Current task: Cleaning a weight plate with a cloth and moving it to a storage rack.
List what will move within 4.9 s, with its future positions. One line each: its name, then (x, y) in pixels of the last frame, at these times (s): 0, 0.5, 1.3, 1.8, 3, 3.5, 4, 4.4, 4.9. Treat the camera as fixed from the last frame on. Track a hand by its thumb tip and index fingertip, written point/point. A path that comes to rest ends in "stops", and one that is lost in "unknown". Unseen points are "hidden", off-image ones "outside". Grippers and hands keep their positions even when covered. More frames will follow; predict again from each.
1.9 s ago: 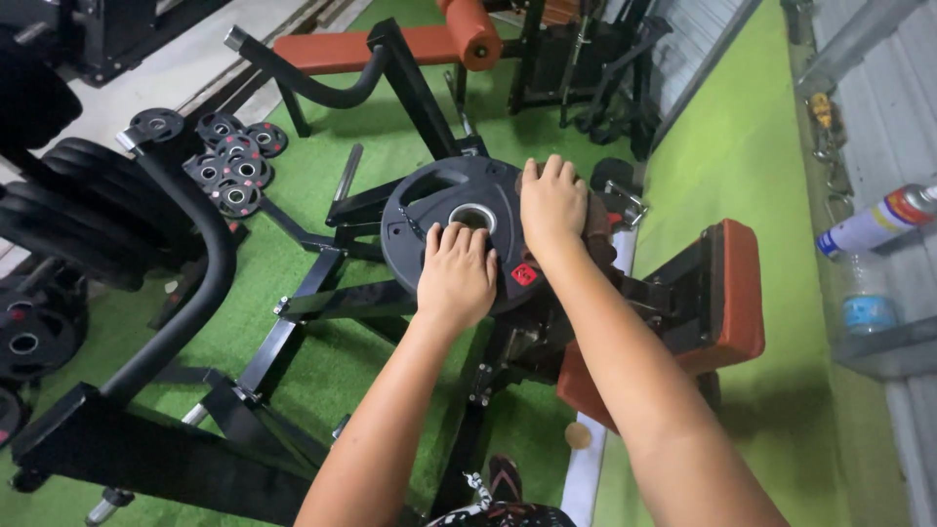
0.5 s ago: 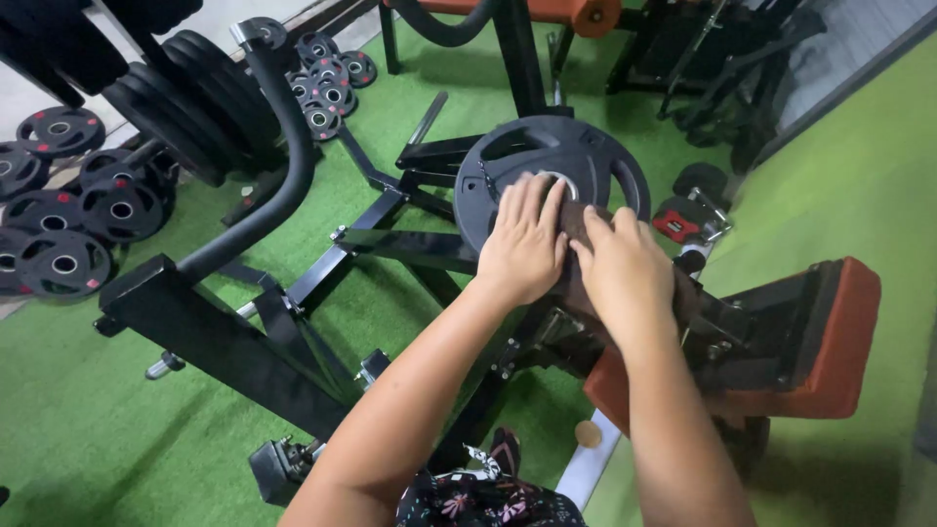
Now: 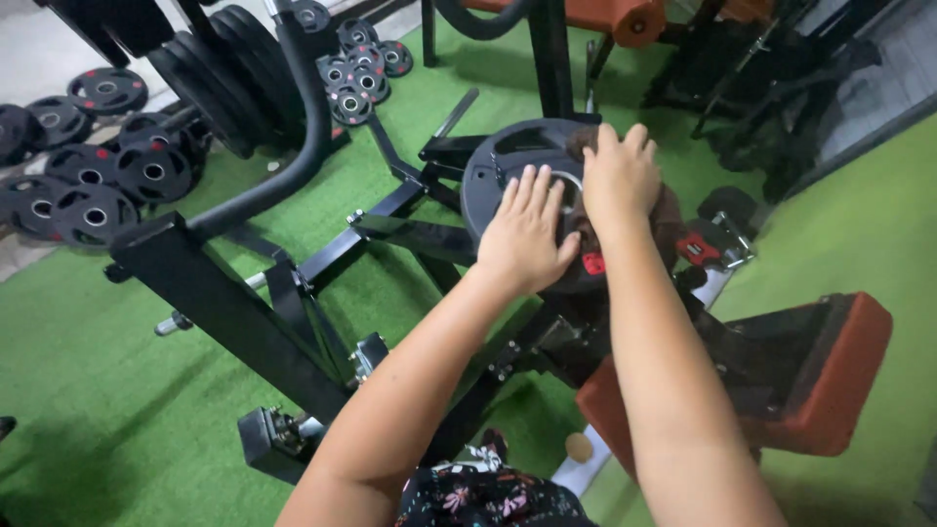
brown cloth: (632, 205) (622, 195) (633, 243) (595, 230) (569, 230) (558, 175) (550, 192) (567, 153) (590, 222)
left hand: (577, 236)/(556, 180) (578, 223)/(534, 152) (521, 170)/(473, 133) (492, 163)/(468, 139) (453, 145)/(490, 166) (452, 139)/(488, 181) (462, 133)/(487, 168) (488, 152)/(484, 175) (478, 147)/(476, 169)
right hand: (586, 152)/(605, 130) (590, 154)/(607, 125) (585, 183)/(600, 152) (511, 190)/(510, 162) (508, 203)/(499, 172) (482, 132)/(484, 104) (486, 159)/(479, 136) (516, 103)/(524, 84) (569, 176)/(582, 147)

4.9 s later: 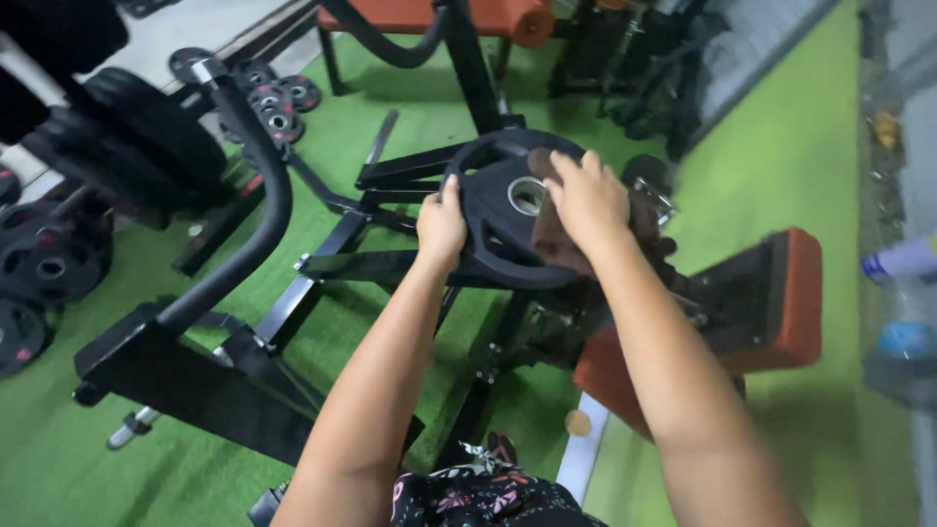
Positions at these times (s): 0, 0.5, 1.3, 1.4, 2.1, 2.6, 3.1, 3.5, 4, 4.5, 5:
black 5 kg weight plate: (529, 201) (524, 204) (556, 221) (556, 215) (547, 212) (543, 219) (533, 206) (537, 208) (543, 215) (553, 212) (551, 208)
brown cloth: (578, 222) (588, 315) (571, 227) (572, 223) (615, 301) (541, 220) (565, 299) (535, 271) (527, 253) (628, 324) (616, 329)
left hand: (454, 177)/(453, 197) (449, 184)/(470, 206) (458, 253)/(499, 237) (455, 251)/(491, 235) (454, 247)/(491, 244) (448, 248)/(461, 240) (443, 241)/(471, 233) (443, 243)/(474, 225) (447, 248)/(480, 235) (488, 224)/(504, 234) (502, 227)/(480, 240)
right hand: (548, 186)/(553, 157) (554, 276)/(554, 240) (509, 199)/(517, 168) (516, 204)/(518, 169) (567, 285)/(558, 254) (464, 200)/(469, 173) (517, 289)/(494, 263) (477, 247)/(468, 223) (469, 232)/(454, 209) (594, 314)/(581, 282) (585, 298)/(590, 269)

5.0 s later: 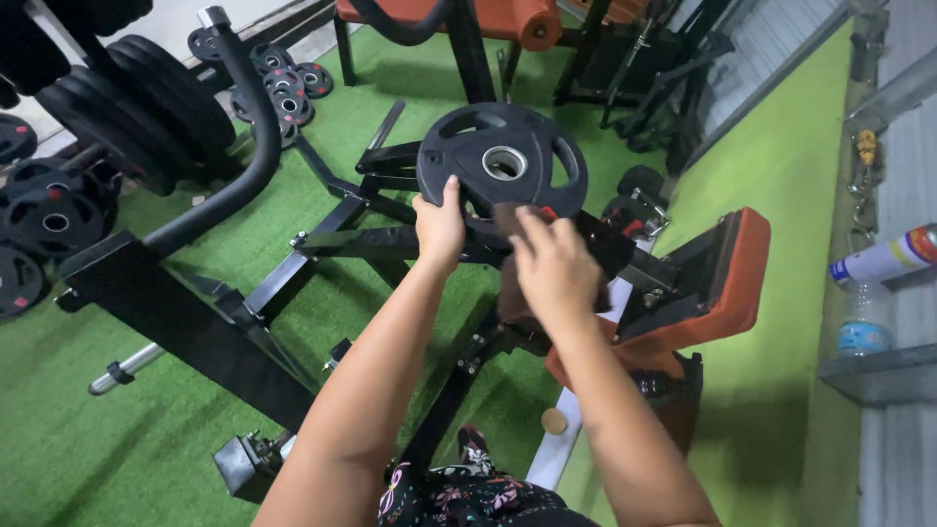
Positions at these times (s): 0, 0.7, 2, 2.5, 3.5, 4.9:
brown cloth: (539, 275) (575, 241) (562, 182) (528, 201) (536, 180) (562, 259)
left hand: (452, 178)/(434, 193) (450, 180)/(441, 194) (453, 184)/(440, 198) (458, 185)/(445, 199) (440, 179)/(439, 194) (429, 185)/(441, 194)
right hand: (512, 242)/(519, 213) (532, 194)/(542, 167) (504, 176)/(498, 179) (510, 156)/(514, 163) (520, 133)/(535, 115) (550, 238)/(556, 212)

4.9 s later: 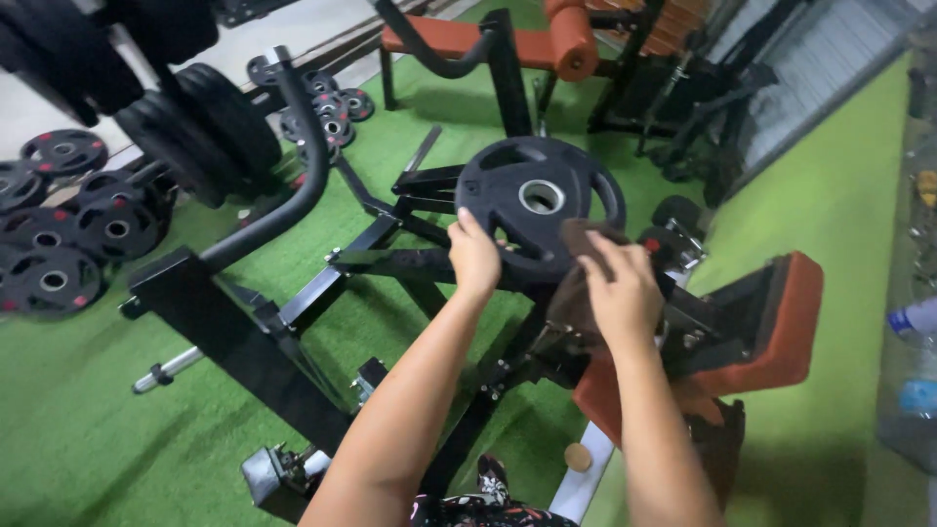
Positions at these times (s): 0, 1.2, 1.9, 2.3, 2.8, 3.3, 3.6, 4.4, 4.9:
black 5 kg weight plate: (540, 201) (532, 201) (531, 202) (538, 201) (553, 216) (536, 236) (538, 237) (565, 182) (553, 213)
brown cloth: (589, 285) (585, 323) (626, 282) (620, 278) (700, 301) stops
left hand: (461, 207)/(472, 216) (454, 205)/(464, 215) (458, 205)/(464, 218) (472, 203)/(476, 221) (477, 222)/(475, 221) (470, 192)/(473, 216) (470, 199)/(468, 229) (465, 166)/(450, 141) (492, 240)/(498, 227)
right hand: (577, 264)/(584, 239) (612, 282)/(622, 258) (618, 288)/(691, 259) (615, 290)/(692, 255) (608, 208)/(632, 179) (611, 215)/(631, 206) (609, 214)/(610, 220) (701, 161)/(674, 164) (655, 156)/(649, 188)

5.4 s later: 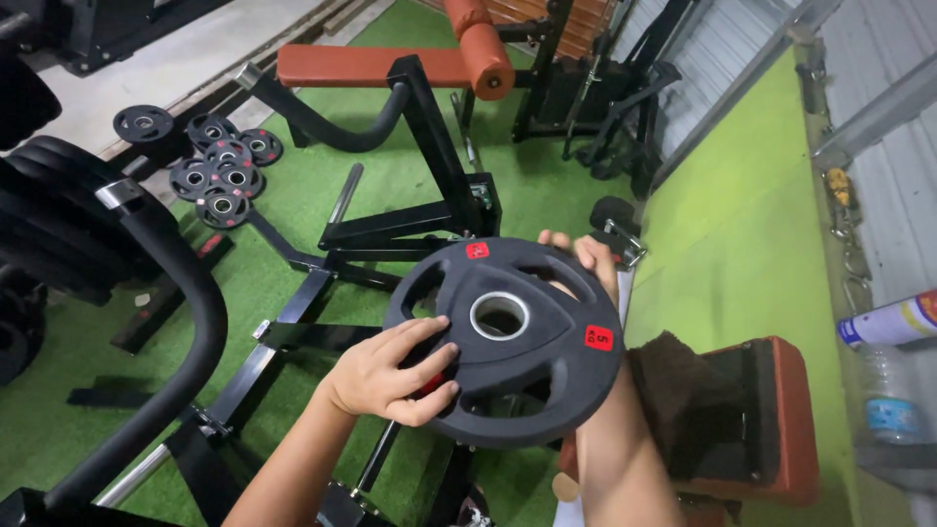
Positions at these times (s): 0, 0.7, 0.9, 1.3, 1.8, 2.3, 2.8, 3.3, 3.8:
black 5 kg weight plate: (501, 324) (490, 328) (489, 334) (481, 323) (473, 321) (461, 321) (461, 316) (479, 307) (478, 294)
left hand: (444, 372)/(453, 384) (431, 378)/(447, 386) (429, 382)/(449, 392) (423, 369)/(445, 369) (413, 378)/(442, 382) (403, 382)/(371, 318) (424, 372)/(387, 318) (453, 362)/(413, 326) (457, 344)/(417, 315)
right hand: (594, 234)/(597, 270) (562, 251)/(555, 264) (540, 277)/(533, 262) (519, 283)/(513, 266) (516, 270)/(502, 234) (511, 267)/(497, 230) (501, 257)/(502, 227) (513, 237)/(511, 216) (597, 278)/(608, 278)

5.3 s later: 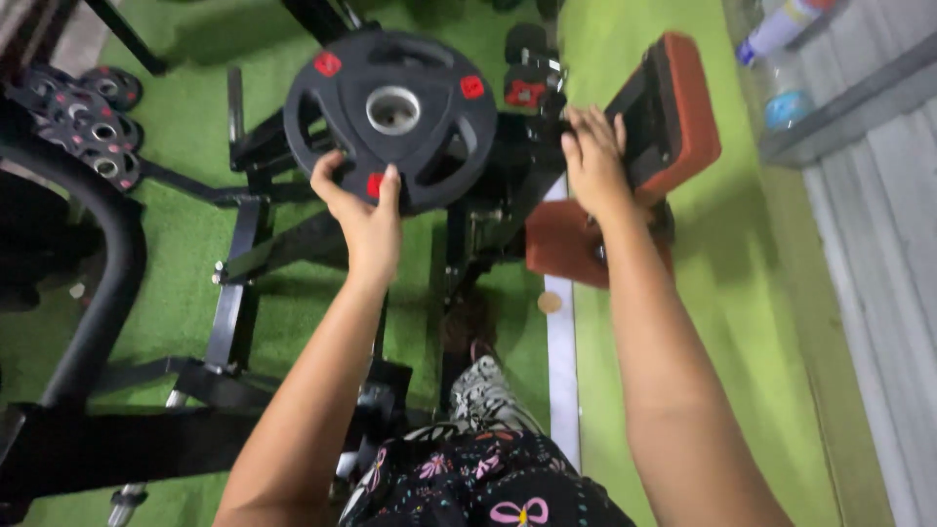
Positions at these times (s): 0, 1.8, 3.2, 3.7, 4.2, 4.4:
black 5 kg weight plate: (391, 113) (417, 142) (371, 112) (400, 142) hidden hidden
left hand: (392, 172)/(338, 154) (409, 171)/(342, 145) (338, 169)/(311, 182) (370, 248)/(331, 258) (414, 346)/(377, 333) (413, 348)/(375, 329)
right hand: (567, 139)/(567, 111) (587, 150)/(590, 137) (460, 153)/(438, 173) (491, 252)/(472, 251) (502, 371)/(499, 373) (512, 393)/(507, 395)

